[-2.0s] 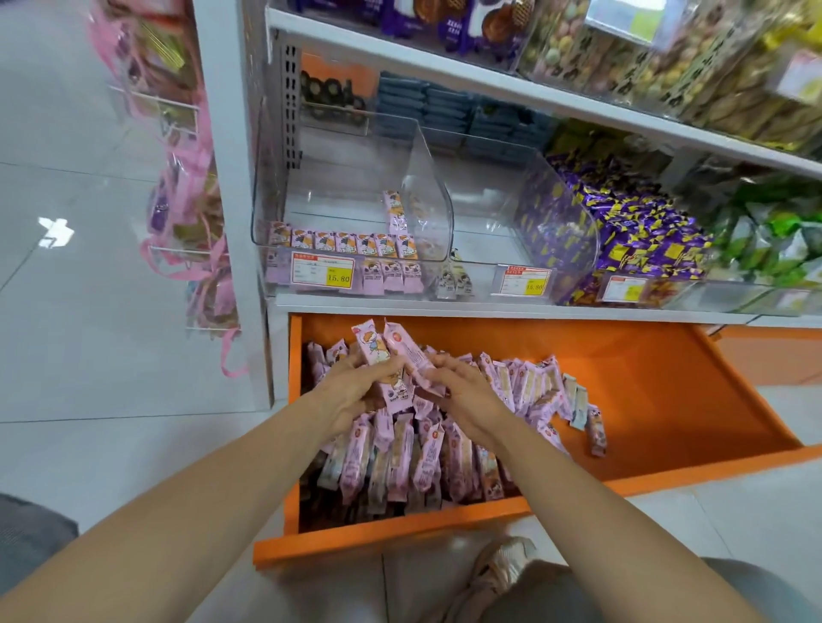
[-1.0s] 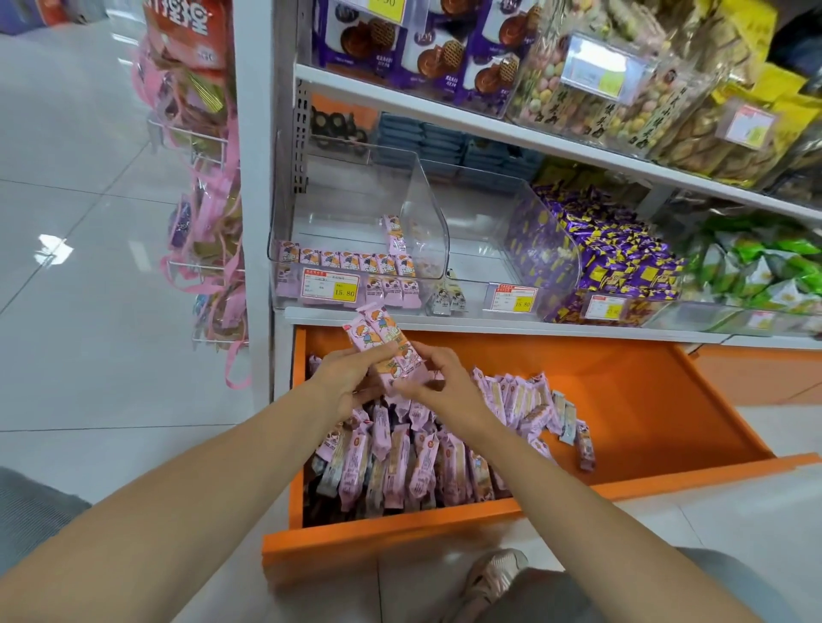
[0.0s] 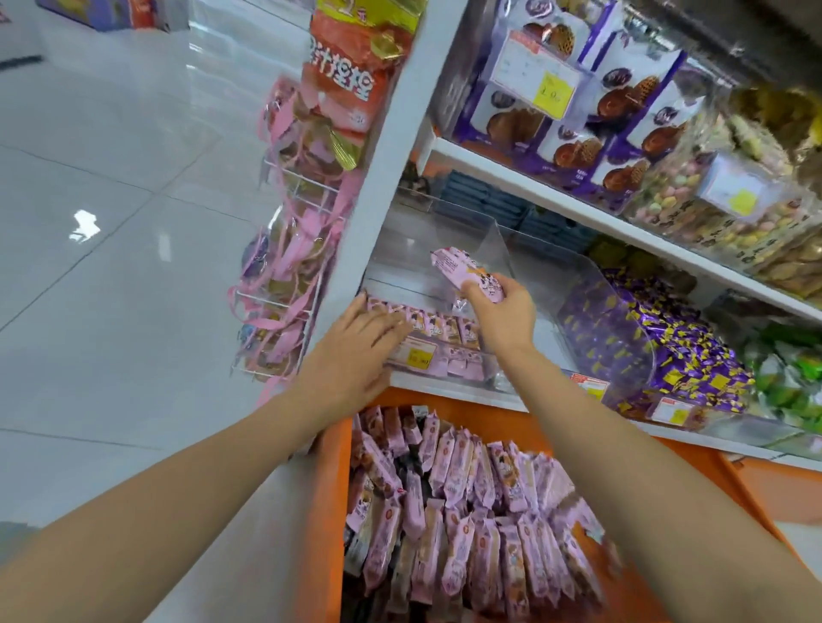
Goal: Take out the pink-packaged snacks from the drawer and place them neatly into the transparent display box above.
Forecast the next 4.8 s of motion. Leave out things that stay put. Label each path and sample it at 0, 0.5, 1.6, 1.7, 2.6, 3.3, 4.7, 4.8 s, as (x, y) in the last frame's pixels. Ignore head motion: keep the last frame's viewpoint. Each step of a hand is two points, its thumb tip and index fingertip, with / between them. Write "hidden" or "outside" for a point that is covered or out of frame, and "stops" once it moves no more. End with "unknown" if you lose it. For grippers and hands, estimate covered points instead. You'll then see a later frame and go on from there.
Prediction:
pink snack packet: (460, 275) (431, 284) stops
pink snack packet: (475, 272) (445, 280) (442, 288) stops
pink snack packet: hidden hidden hidden hidden (460, 461) (479, 471) (469, 469) (467, 456)
left hand: (382, 369)/(402, 327) (369, 365)/(406, 324) (405, 416)/(415, 397) (386, 446)/(381, 434) (426, 463)/(437, 436) (448, 474)/(452, 450) (466, 432)/(454, 445) (462, 426)/(448, 437)
right hand: (468, 280)/(473, 278) (432, 285)/(460, 288) (452, 324)/(443, 324) (456, 369)/(448, 377) (451, 470)/(469, 465) (486, 478)/(485, 474) (480, 475)/(474, 462) (474, 481)/(474, 454)

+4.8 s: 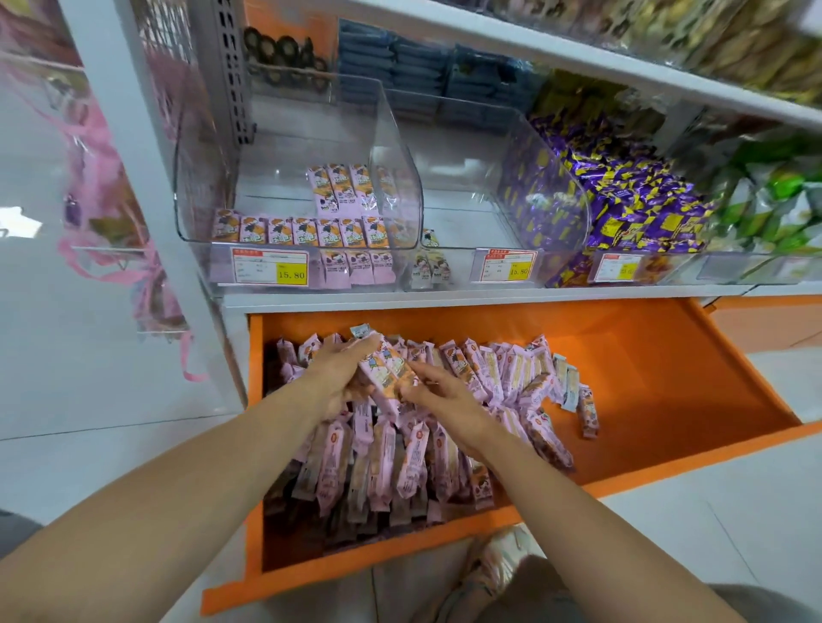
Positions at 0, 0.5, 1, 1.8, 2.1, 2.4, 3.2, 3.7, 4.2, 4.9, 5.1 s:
pink snack packet: (378, 374) (376, 320) (311, 184) (283, 187) (277, 191) stops
pink snack packet: (396, 366) (400, 314) (334, 178) (300, 179) (295, 178) (301, 190) stops
pink snack packet: hidden hidden hidden hidden hidden hidden (377, 366) (379, 365) (413, 384) (385, 374) (363, 363)
pink snack packet: hidden hidden hidden hidden hidden hidden (418, 363) (417, 359) (462, 361) (403, 351) (385, 349)
left hand: (383, 337)/(374, 352) (323, 262)/(331, 291) (250, 292)/(264, 243) (222, 288)/(242, 235) (225, 296)/(247, 236) (241, 310)/(263, 250) (369, 398)/(370, 369) (376, 377)/(383, 366) (412, 368)/(408, 374) (395, 351)/(381, 361) (378, 344)/(367, 358)
right hand: (398, 391)/(400, 363) (389, 344)/(415, 300) (317, 196)/(351, 177) (247, 202)/(300, 199) (272, 201)/(299, 199) (282, 191)/(285, 179) (424, 390)/(421, 376) (411, 371)/(423, 359) (456, 371)/(466, 358) (406, 379)/(415, 357) (384, 389)/(402, 365)

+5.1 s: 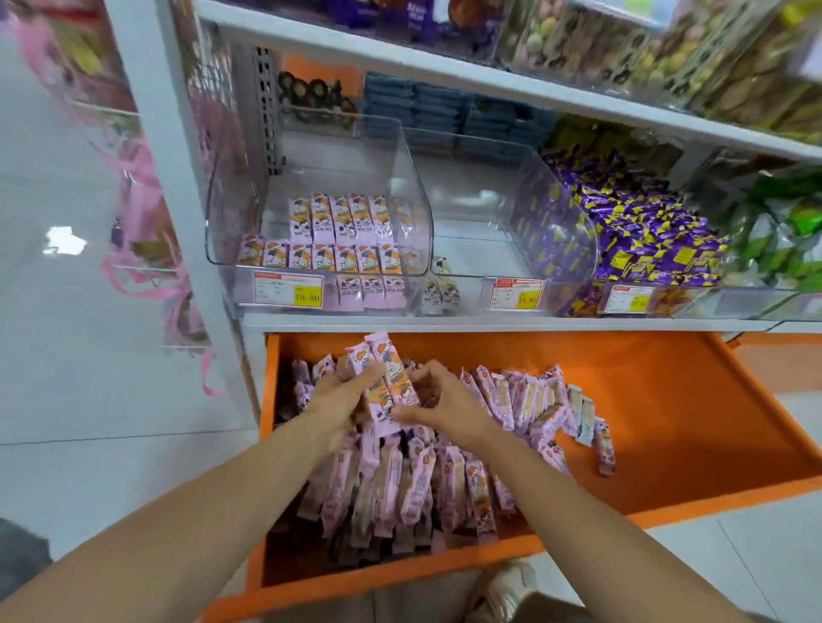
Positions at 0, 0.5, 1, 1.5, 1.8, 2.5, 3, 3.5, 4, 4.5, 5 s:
pink snack packet: (371, 384) (345, 403) (311, 262) (276, 203) (263, 221) (266, 237) (255, 236) (257, 226) (260, 216) stops
pink snack packet: (393, 371) (378, 407) (346, 268) (306, 211) (290, 226) (290, 238) (281, 234) (275, 219) (276, 212) (281, 219) (281, 219)
left hand: (387, 366)/(376, 379) (378, 383)/(357, 398) (257, 288)/(268, 268) (253, 315)/(268, 261) (252, 307)/(266, 260) (246, 318)/(266, 261) (251, 322)/(266, 260) (247, 316)/(267, 262) (250, 326)/(266, 264) (297, 452)/(283, 393) (294, 480)/(280, 441)
right hand: (390, 411)/(409, 388) (359, 356)/(359, 346) (330, 215)/(329, 215) (284, 162)/(295, 164) (261, 179)/(275, 187) (247, 235)/(256, 215) (268, 258)/(256, 217) (261, 234)/(259, 210) (269, 221)/(258, 212) (334, 352)/(333, 368) (374, 453)/(384, 443)

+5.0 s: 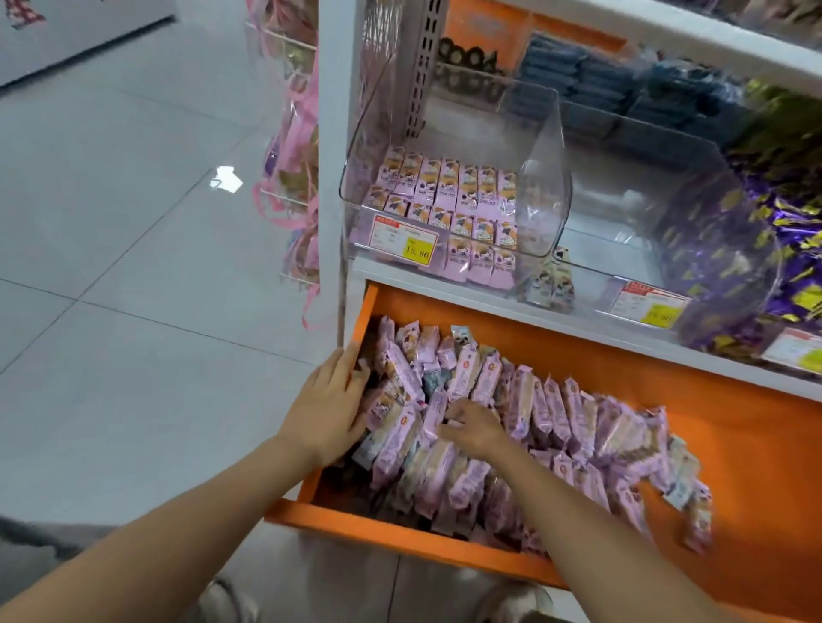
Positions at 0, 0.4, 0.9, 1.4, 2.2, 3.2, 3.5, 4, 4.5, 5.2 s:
pink snack packet: (434, 417) (428, 429) (428, 422) (432, 400) (421, 404) (426, 400) (414, 397) (423, 381) (424, 363) (451, 186)
pink snack packet: (470, 482) (470, 482) (475, 469) (476, 412) (473, 411) (457, 402) (445, 395) (454, 384) (454, 370) (471, 181)
left hand: (358, 424)/(355, 385) (445, 435)/(430, 407) (438, 417)/(429, 403) (456, 403)/(429, 376) (453, 405)/(454, 400) (448, 393)/(448, 388) (438, 391)/(434, 383) (459, 378)/(437, 374) (446, 351)/(426, 355) (362, 277)/(380, 223)
right hand: (436, 427)/(448, 422) (443, 386)/(447, 382) (472, 445)/(509, 405) (469, 389)/(485, 387) (476, 385)/(471, 387) (461, 392)/(459, 381) (436, 439)/(445, 367) (436, 431)/(458, 358) (431, 414)/(466, 354) (455, 200)/(492, 177)

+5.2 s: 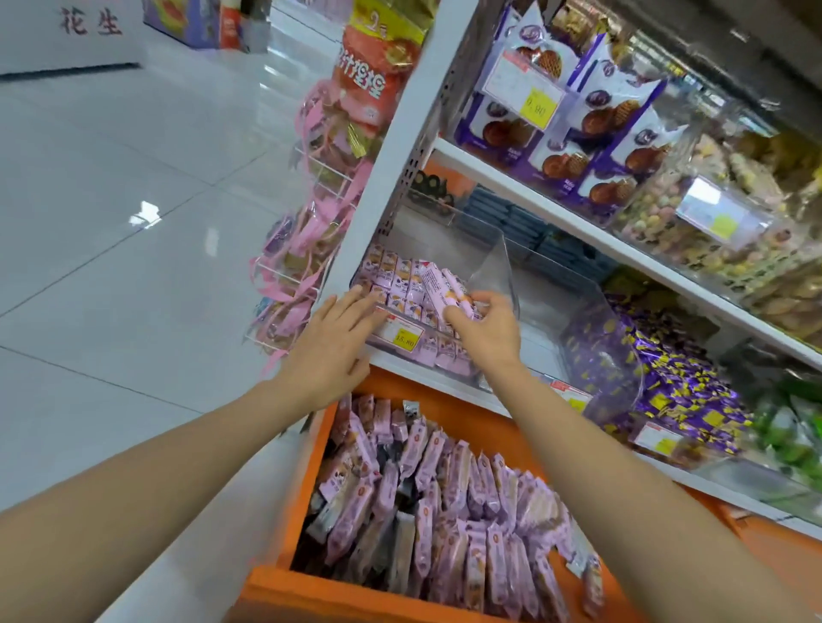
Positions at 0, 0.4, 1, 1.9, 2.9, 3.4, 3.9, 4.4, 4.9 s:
pink snack packet: (438, 294) (375, 283) (363, 283) stops
pink snack packet: (457, 295) (392, 284) (382, 287) stops
pink snack packet: hidden hidden hidden hidden (377, 475) (375, 476) (388, 468) (410, 463) (402, 464)
pink snack packet: hidden hidden hidden (387, 488) (407, 459) (411, 450) (405, 468) (427, 470) (418, 473)
left hand: (362, 357)/(381, 314) (344, 360)/(367, 304) (340, 360)/(367, 305) (324, 474)/(335, 417) (380, 454)/(370, 457) (380, 452)/(374, 457) (427, 458)/(388, 450) (424, 452)/(407, 461) (424, 492)/(416, 452)
right hand: (443, 307)/(468, 293) (377, 292)/(407, 278) (382, 303)/(386, 290) (382, 466)/(393, 464) (409, 451)/(411, 439) (411, 455)/(421, 434) (416, 476)/(414, 441) (430, 462)/(431, 439) (437, 440)/(432, 442)

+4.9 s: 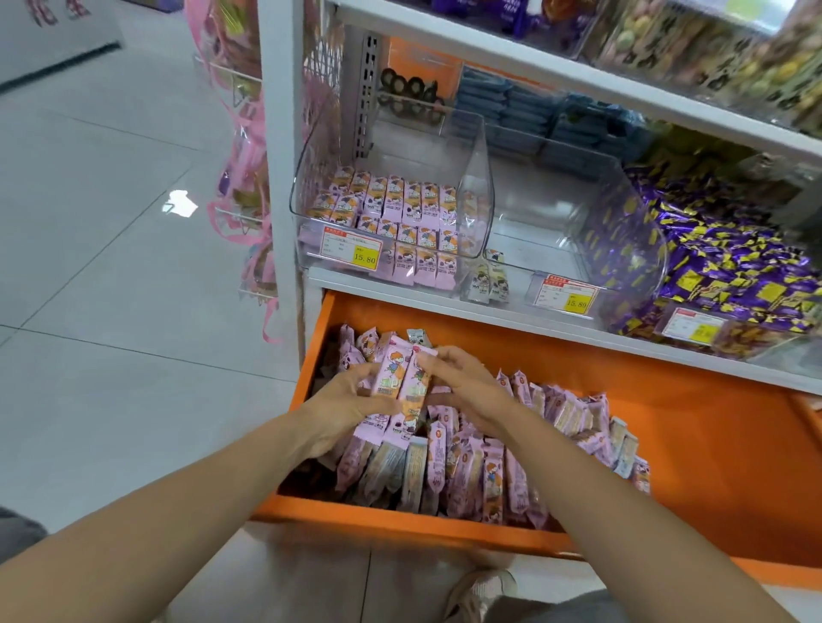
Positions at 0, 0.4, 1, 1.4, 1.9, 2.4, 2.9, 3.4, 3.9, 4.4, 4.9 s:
pink snack packet: (384, 388) (372, 314) (380, 208) (370, 219) stops
pink snack packet: (411, 396) (406, 326) (408, 218) (395, 230) (387, 226) stops
pink snack packet: (356, 460) (356, 460) (356, 460) (356, 460) (356, 460) (356, 460) (358, 447) (385, 416) (429, 399) (450, 427) (455, 420)
left hand: (406, 412)/(401, 374) (370, 309)/(374, 297) (312, 286)/(339, 224) (309, 286)/(337, 224) (316, 286)/(337, 228) (328, 400)/(328, 367) (328, 396)/(327, 370) (352, 386)/(357, 385) (428, 389)/(422, 409) (404, 460)/(401, 453) (409, 412)/(404, 401)
right hand: (414, 358)/(418, 362) (396, 277)/(394, 274) (394, 181)/(394, 184) (374, 204)/(376, 203) (374, 200)/(377, 184) (397, 357)/(395, 357) (369, 420)/(377, 426) (399, 395)/(396, 380) (442, 382)/(441, 370) (461, 406)/(468, 390) (467, 400)/(467, 394)

